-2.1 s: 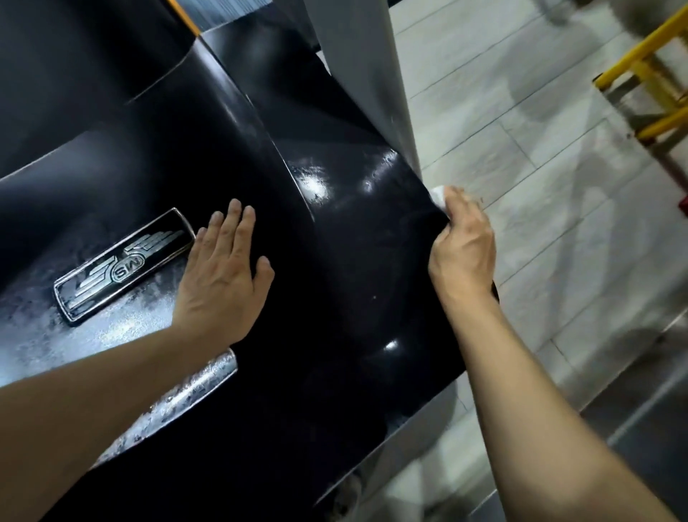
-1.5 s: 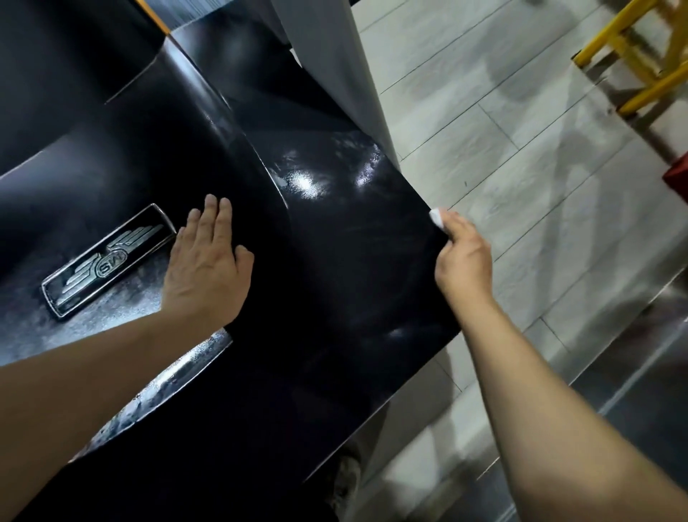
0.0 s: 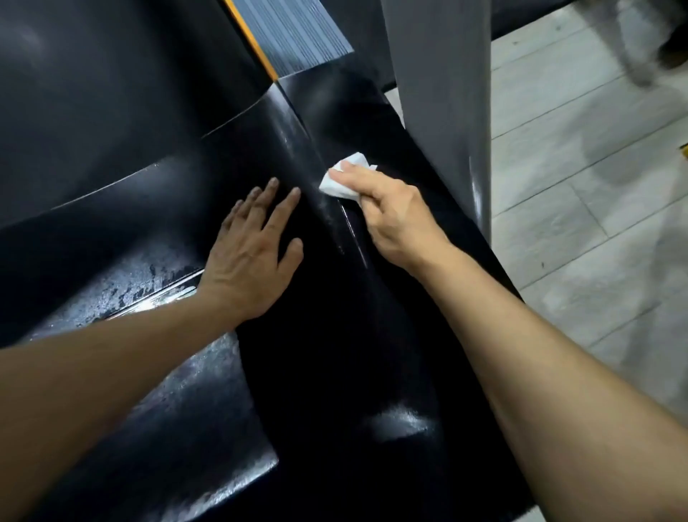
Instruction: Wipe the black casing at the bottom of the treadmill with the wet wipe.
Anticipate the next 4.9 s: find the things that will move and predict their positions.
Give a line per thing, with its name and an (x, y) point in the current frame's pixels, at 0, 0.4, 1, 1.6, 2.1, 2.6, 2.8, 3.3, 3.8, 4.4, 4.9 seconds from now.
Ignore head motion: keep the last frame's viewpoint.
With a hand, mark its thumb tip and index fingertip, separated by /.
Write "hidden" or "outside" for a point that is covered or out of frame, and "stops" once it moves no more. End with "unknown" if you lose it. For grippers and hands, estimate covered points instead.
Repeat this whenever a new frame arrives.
white wet wipe: (344, 179) (340, 148) (302, 107) (321, 62) (289, 83) (344, 140) (334, 184) (388, 280) (341, 142) (404, 246) outside
left hand: (298, 238)/(292, 190) (289, 212)/(283, 163) (288, 213)/(283, 164) (289, 212)/(284, 162) (286, 212)/(283, 164) (290, 214)/(284, 167) (289, 243)/(280, 199) (325, 328)/(319, 271) (306, 313)/(297, 248) (314, 317)/(302, 255) outside/(367, 426)
right hand: (362, 199)/(334, 178) (357, 167)/(333, 146) (320, 126)/(293, 112) (319, 74)/(311, 77) (300, 80)/(291, 82) (348, 156)/(328, 140) (334, 207)/(320, 205) (393, 300)/(381, 275) (353, 140)/(338, 137) (417, 266)/(402, 263) outside

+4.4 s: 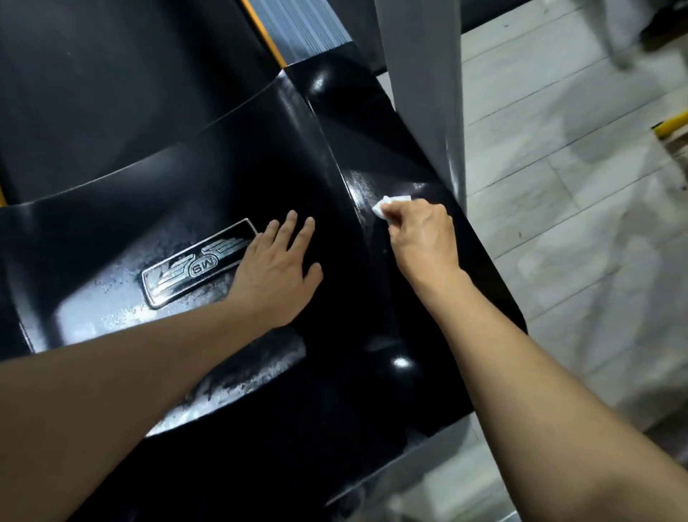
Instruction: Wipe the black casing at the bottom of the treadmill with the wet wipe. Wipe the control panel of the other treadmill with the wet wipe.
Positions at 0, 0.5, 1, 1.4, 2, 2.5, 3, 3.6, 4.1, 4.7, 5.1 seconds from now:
white wet wipe: (389, 206) (437, 425) (403, 249) (395, 292) (471, 479) outside hidden hidden hidden hidden hidden
left hand: (319, 261)/(309, 213) (355, 390)/(358, 323) (343, 365)/(347, 307) (338, 387)/(346, 330) (382, 446)/(395, 382) unknown
right hand: (399, 222)/(388, 220) (454, 430)/(437, 427) (417, 261)/(403, 252) (399, 316)/(388, 309) (479, 515)/(462, 487) outside unknown

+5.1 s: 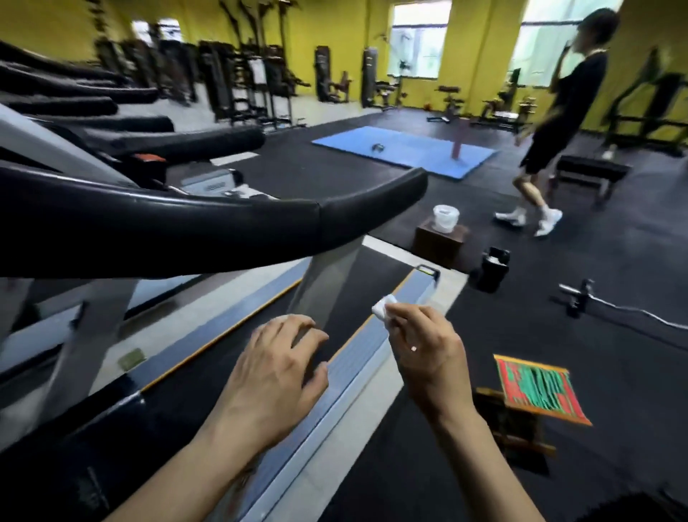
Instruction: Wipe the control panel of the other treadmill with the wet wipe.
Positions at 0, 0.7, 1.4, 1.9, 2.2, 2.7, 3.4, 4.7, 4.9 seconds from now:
white wet wipe: (384, 308) (310, 181) (225, 137) (56, 81) outside outside outside outside outside
left hand: (319, 365)/(318, 346) (298, 225)/(288, 217) (239, 167)/(214, 167) (72, 128)/(30, 131) outside outside outside outside outside
right hand: (392, 328)/(388, 315) (319, 191)/(311, 180) (238, 146)/(230, 139) (82, 97)/(58, 82) outside outside outside outside outside

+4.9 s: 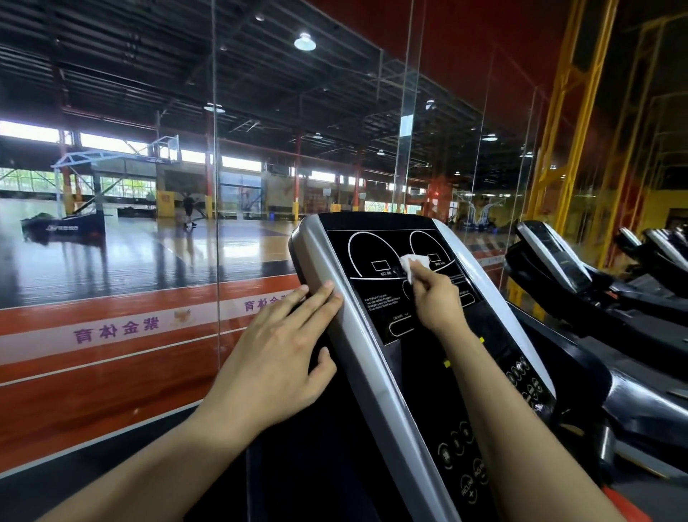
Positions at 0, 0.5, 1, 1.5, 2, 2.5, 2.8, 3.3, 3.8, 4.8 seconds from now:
white wet wipe: (414, 265) (329, 256) (340, 293) (394, 285) (413, 302) (430, 332) (417, 333) (451, 344) (472, 343) (393, 402)
left hand: (325, 352)/(334, 299) (321, 345)/(316, 304) (301, 336)/(300, 318) (327, 353)/(341, 311) (325, 354)/(342, 311) (327, 359)/(341, 314) (357, 423)/(363, 359) (377, 472)/(404, 404) (379, 480)/(410, 403) (351, 427)/(344, 376)
right hand: (420, 281)/(411, 262) (342, 277)/(326, 255) (349, 325)/(331, 288) (400, 303)/(387, 281) (425, 328)/(406, 299) (441, 360)/(418, 326) (428, 364)/(403, 332) (457, 370)/(440, 342) (479, 347)/(486, 349) (412, 432)/(390, 389)

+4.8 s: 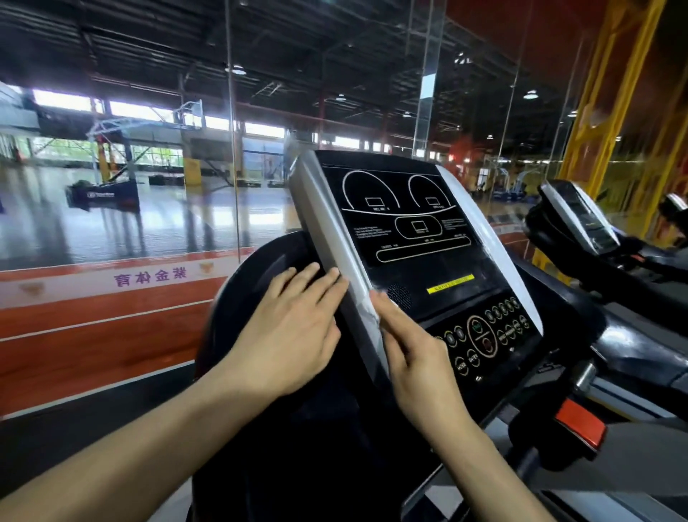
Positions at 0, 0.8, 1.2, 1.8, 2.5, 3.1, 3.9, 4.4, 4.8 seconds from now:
white wet wipe: (371, 307) (396, 365) (364, 288) (392, 364) (298, 164) (388, 372) (397, 328) (475, 311) (504, 290)
left hand: (332, 322)/(331, 288) (331, 327)/(343, 297) (335, 330)/(350, 298) (311, 306)/(318, 297) (281, 299)/(304, 305) (310, 301)/(331, 284) (349, 330)/(375, 289) (387, 356)/(384, 340) (384, 364)/(378, 342)
right hand: (386, 332)/(368, 295) (409, 403)/(385, 356) (377, 299)/(361, 265) (377, 407)/(363, 361) (308, 189)/(300, 196) (384, 413)/(365, 373) (409, 359)/(385, 331) (473, 338)/(460, 312) (506, 307)/(499, 296)

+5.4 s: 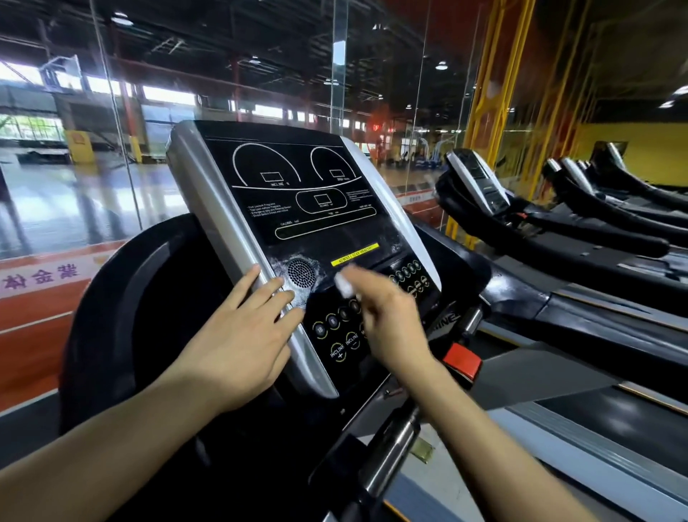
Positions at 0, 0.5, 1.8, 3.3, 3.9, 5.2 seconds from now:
white wet wipe: (345, 283) (381, 228) (383, 289) (278, 285) (287, 325) (377, 439)
left hand: (286, 343)/(284, 321) (275, 343)/(283, 319) (289, 347)/(291, 328) (245, 309)/(264, 273) (265, 463)/(272, 435) outside
right hand: (372, 306)/(345, 273) (390, 243)/(384, 242) (389, 316)/(375, 286) (285, 319)/(260, 285) (297, 356)/(278, 317) (399, 458)/(367, 446)

